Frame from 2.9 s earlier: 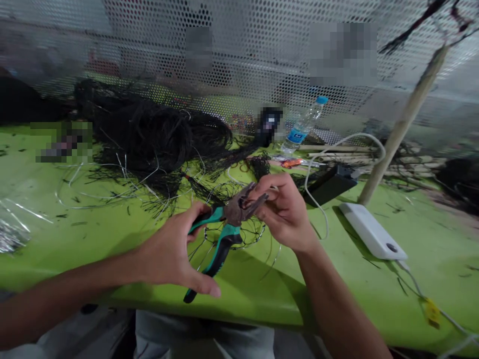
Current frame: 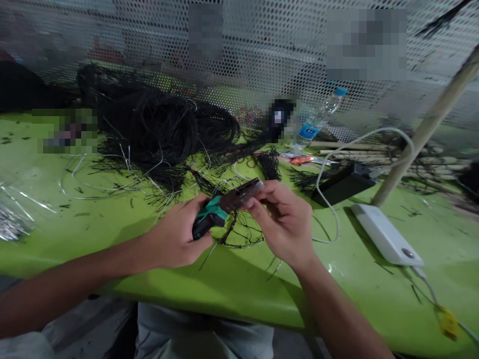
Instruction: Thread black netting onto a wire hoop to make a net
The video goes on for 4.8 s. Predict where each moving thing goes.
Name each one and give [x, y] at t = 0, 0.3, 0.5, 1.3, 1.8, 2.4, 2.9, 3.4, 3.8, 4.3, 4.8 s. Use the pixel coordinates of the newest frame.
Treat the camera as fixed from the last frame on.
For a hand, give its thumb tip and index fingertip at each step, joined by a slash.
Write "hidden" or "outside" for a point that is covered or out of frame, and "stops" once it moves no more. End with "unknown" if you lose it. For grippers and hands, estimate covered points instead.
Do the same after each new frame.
green-handled pliers: [223, 206] [218, 202] [219, 203] [218, 201] [212, 197] [212, 200] [211, 199] [142, 182] [49, 165] [41, 186] [30, 180]
short piece of silver wire: [250, 197] [245, 196] [247, 197] [243, 197] [237, 195] [236, 198] [239, 196] [261, 187] [238, 196] stops
left hand: [207, 229]/[209, 220] [204, 231]/[209, 222] [204, 230]/[208, 222] [203, 226]/[203, 222] [198, 216]/[204, 210] [191, 214]/[195, 211] [192, 212]/[193, 213] [137, 194]/[130, 200] [59, 153]/[28, 168] [76, 137]/[46, 149] [232, 194]/[237, 195]
right hand: [244, 200]/[248, 200] [242, 203]/[241, 200] [246, 200]/[246, 204] [246, 198]/[243, 204] [241, 196]/[237, 203] [238, 206]/[237, 215] [244, 203]/[240, 212] [272, 189]/[268, 195] [244, 199]/[239, 206] [250, 202]/[244, 207] [251, 200]/[245, 206]

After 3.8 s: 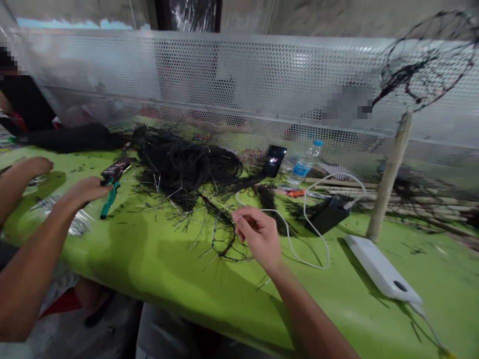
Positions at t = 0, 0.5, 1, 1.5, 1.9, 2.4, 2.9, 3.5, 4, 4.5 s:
green-handled pliers: [112, 185] [111, 197] [106, 195] stops
wire hoop with black netting: [228, 232] [228, 232] [228, 232] [228, 232] [228, 232] [228, 232] [228, 232] [228, 232] [228, 232] [241, 228]
short piece of silver wire: [231, 212] [233, 213] [233, 214] [227, 216] [229, 216] [227, 217] [228, 216] [231, 223] [230, 216] hidden
left hand: [121, 179]/[102, 187] [139, 171]/[120, 176] [228, 211]/[230, 211] [219, 213]/[220, 215] [224, 217]/[224, 220] [222, 214]/[222, 217] [223, 213]/[225, 216] [229, 223]/[229, 227] [226, 217]/[226, 220] [241, 185]/[239, 187]
right hand: [235, 214]/[232, 220] [238, 216]/[234, 219] [241, 216]/[236, 220] [233, 219]/[229, 224] [232, 215]/[233, 223] [231, 219]/[227, 223] [231, 221]/[227, 222] [233, 219]/[236, 226] [232, 218]/[235, 225] [301, 236]/[308, 242]

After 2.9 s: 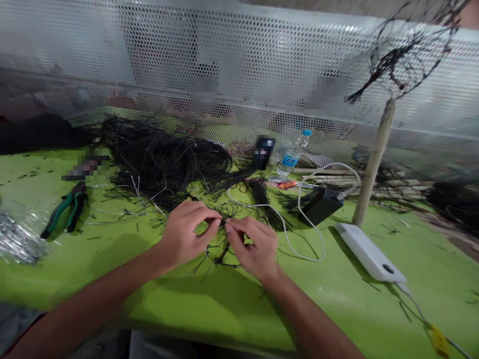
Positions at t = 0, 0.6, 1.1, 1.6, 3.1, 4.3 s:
wire hoop with black netting: [224, 242] [224, 242] [224, 242] [242, 237] [233, 235] [200, 232]
left hand: [218, 218]/[220, 221] [225, 229]/[226, 234] [221, 221]/[221, 224] [237, 184]/[234, 186] [240, 177]/[242, 178] [218, 165]/[219, 181]
right hand: [228, 226]/[222, 227] [230, 224]/[233, 232] [227, 221]/[231, 229] [297, 230]/[305, 237] [255, 185]/[250, 193] [232, 193]/[230, 190]

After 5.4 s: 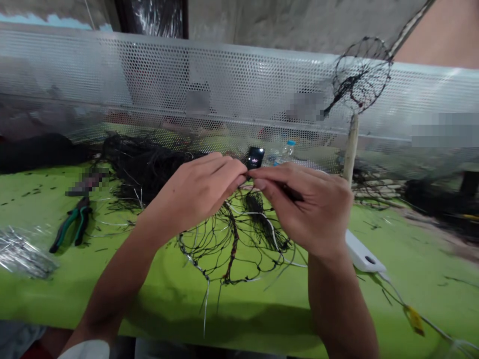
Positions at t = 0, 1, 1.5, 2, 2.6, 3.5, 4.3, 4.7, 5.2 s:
wire hoop with black netting: [234, 235] [219, 228] [210, 213] [211, 223] [221, 244] [216, 235] [212, 233] [213, 234] [216, 236]
short piece of silver wire: hidden hidden hidden hidden [250, 193] [246, 195] [239, 195] [239, 192] [244, 191]
left hand: [243, 179]/[239, 183] [222, 182]/[223, 189] [213, 173]/[215, 171] [217, 178]/[221, 176] [234, 197]/[232, 204] [230, 195]/[221, 205] [229, 195]/[220, 204] [230, 194]/[223, 202] [231, 196]/[228, 206]

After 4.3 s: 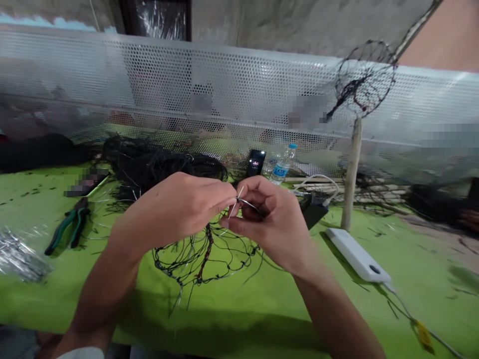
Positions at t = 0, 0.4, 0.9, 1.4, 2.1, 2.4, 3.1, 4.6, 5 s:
left hand: [227, 201]/[218, 209] [227, 200]/[221, 207] [229, 202]/[225, 212] [227, 204]/[223, 215] [230, 199]/[238, 191] [233, 198]/[241, 192] [227, 197]/[237, 185] [231, 199]/[232, 191] [230, 197]/[233, 191]
right hand: [219, 223]/[236, 200] [221, 212]/[237, 197] [231, 207]/[246, 201] [236, 202]/[243, 202] [230, 193]/[235, 200] [229, 196]/[233, 199] [239, 195]/[233, 193] [234, 197]/[244, 179] [236, 193]/[245, 178]

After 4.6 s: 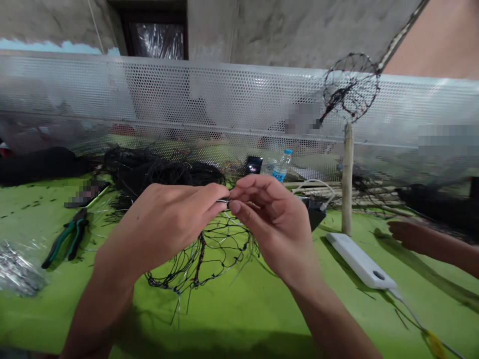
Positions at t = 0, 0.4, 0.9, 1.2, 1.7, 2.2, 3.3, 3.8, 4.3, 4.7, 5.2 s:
wire hoop with black netting: [202, 247] [200, 247] [206, 249] [212, 253] [211, 259] [217, 268] [213, 248] [212, 251] [211, 254] stops
short piece of silver wire: [228, 201] [228, 202] [232, 208] [236, 210] [236, 213] [236, 209] [238, 199] [236, 203] [238, 209] [237, 205] [233, 208]
left hand: [222, 206]/[224, 198] [222, 205]/[225, 199] [222, 209]/[231, 203] [225, 211]/[239, 199] [224, 214]/[237, 203] [227, 213]/[238, 205] [229, 204]/[241, 191] [232, 203]/[231, 204] [232, 202]/[229, 211] stops
right hand: [225, 205]/[235, 187] [226, 201]/[236, 185] [234, 206]/[240, 192] [236, 203]/[242, 195] [238, 213]/[243, 197] [238, 209]/[240, 201] [237, 199]/[242, 190] [231, 208]/[244, 194] [235, 215]/[241, 206] [235, 211]/[238, 207] [234, 217]/[236, 209]

